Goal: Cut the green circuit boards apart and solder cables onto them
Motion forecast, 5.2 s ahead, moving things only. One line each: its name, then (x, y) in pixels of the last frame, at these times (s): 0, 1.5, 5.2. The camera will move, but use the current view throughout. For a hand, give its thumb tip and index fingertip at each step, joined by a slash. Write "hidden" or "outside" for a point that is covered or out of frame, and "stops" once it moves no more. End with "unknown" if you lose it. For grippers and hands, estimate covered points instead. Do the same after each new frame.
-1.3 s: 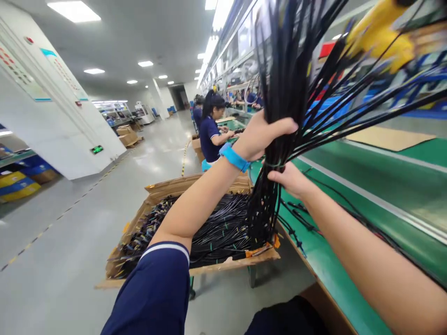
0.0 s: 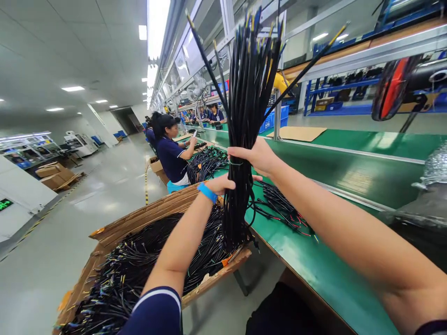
large bundle of long black cables: (241, 158) (268, 184) (287, 163)
left hand: (245, 163)/(246, 152) (274, 199)/(272, 194) unknown
right hand: (227, 149)/(231, 146) (323, 162)/(322, 157) (294, 174)/(296, 165)

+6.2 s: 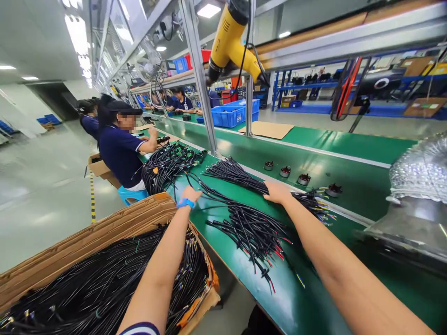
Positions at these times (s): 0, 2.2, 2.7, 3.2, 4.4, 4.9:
large bundle of long black cables: (262, 188) (274, 196) stops
small bunch of long black cables with grommets: (234, 205) (378, 118) (384, 159) (303, 206) hidden hidden
small pile of short red-tipped cables: (251, 237) (251, 237) (251, 237) (251, 237) (249, 216) (256, 207)
right hand: (262, 193)/(264, 183) (371, 199)/(374, 206) (397, 262)/(393, 253) (404, 312)/(400, 309) (249, 207)/(251, 203) unknown

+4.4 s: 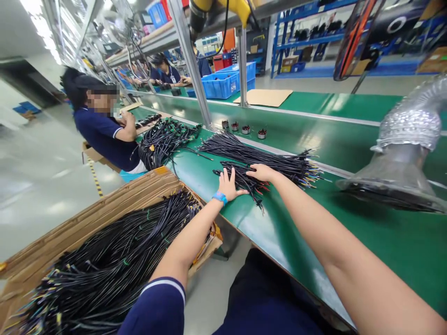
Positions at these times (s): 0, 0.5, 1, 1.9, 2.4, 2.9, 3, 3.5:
small pile of short red-tipped cables: (244, 181) (232, 187) stops
left hand: (248, 193)/(231, 170) (252, 205)/(253, 188) outside unknown
right hand: (244, 172)/(246, 170) outside unknown

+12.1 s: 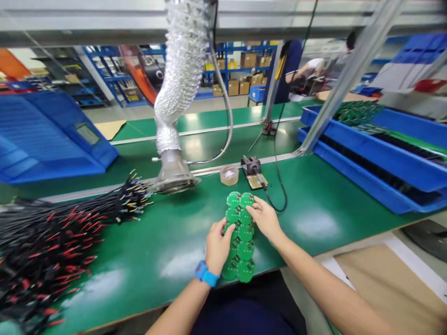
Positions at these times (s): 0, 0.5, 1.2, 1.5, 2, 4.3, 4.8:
green panel of round circuit boards: (239, 236) (228, 246) (188, 224) (182, 217) (182, 201) stops
green panel of round circuit boards: (241, 239) (230, 248) (235, 232) (236, 238) (236, 241) hidden hidden
green panel of round circuit boards: hidden hidden hidden hidden hidden (349, 108) (392, 76)
green panel of round circuit boards: hidden hidden hidden hidden hidden (348, 109) (391, 77)
green panel of round circuit boards: hidden hidden hidden hidden hidden (348, 110) (390, 78)
left hand: (234, 228)/(232, 220) (220, 229)/(223, 227) (195, 213)/(190, 210) (191, 225)/(186, 212) (241, 218)/(238, 221) unknown
right hand: (247, 209)/(248, 200) (233, 225)/(230, 227) (206, 224)/(203, 228) (232, 235)/(246, 216) (241, 230)/(246, 217) (348, 119)/(346, 110) (403, 80)/(404, 74)

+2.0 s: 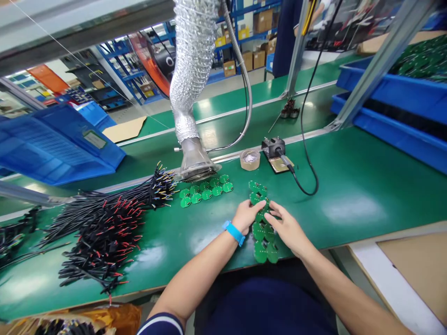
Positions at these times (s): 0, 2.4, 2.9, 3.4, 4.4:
green panel of round circuit boards: (263, 223) hidden hidden (206, 209) (206, 209)
green panel of round circuit boards: hidden (420, 49) outside (437, 144) (400, 208)
green panel of round circuit boards: hidden (417, 51) outside (426, 154) (438, 200)
green panel of round circuit boards: hidden (415, 53) outside (427, 158) (404, 191)
right hand: (267, 213)/(271, 200) (414, 67)/(412, 54) outside (413, 159)/(406, 148) (389, 183)/(380, 192)

